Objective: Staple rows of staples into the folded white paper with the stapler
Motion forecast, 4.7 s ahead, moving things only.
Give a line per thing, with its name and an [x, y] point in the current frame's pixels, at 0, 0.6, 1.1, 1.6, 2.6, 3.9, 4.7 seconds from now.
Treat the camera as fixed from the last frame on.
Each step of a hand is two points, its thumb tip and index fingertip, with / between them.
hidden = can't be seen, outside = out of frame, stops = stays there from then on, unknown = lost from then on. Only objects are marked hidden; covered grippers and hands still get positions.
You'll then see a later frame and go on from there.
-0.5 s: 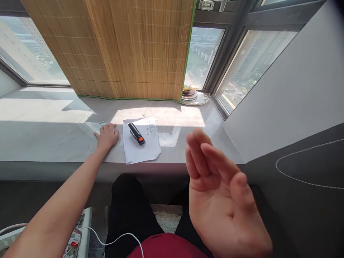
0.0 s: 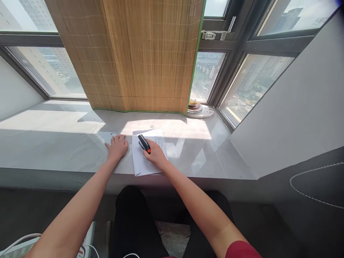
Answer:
black and orange stapler: [145, 144] [169, 143] [171, 143] [177, 147] [175, 147] [176, 155] [185, 156]
folded white paper: [149, 153] [172, 153] [176, 155] stops
small strip of staples: hidden hidden hidden hidden hidden [153, 151] [171, 172]
left hand: [125, 140]/[125, 136] [124, 141]/[125, 138] [164, 152]/[165, 146] [166, 154]/[164, 147] [152, 143]/[155, 140] [144, 140]/[155, 133] [151, 144]/[159, 134]
right hand: [145, 151]/[144, 143] [169, 150]/[168, 148] [173, 149]/[172, 142] [182, 149]/[180, 144] [174, 150]/[175, 146] [163, 151]/[160, 147] [177, 173]/[168, 171]

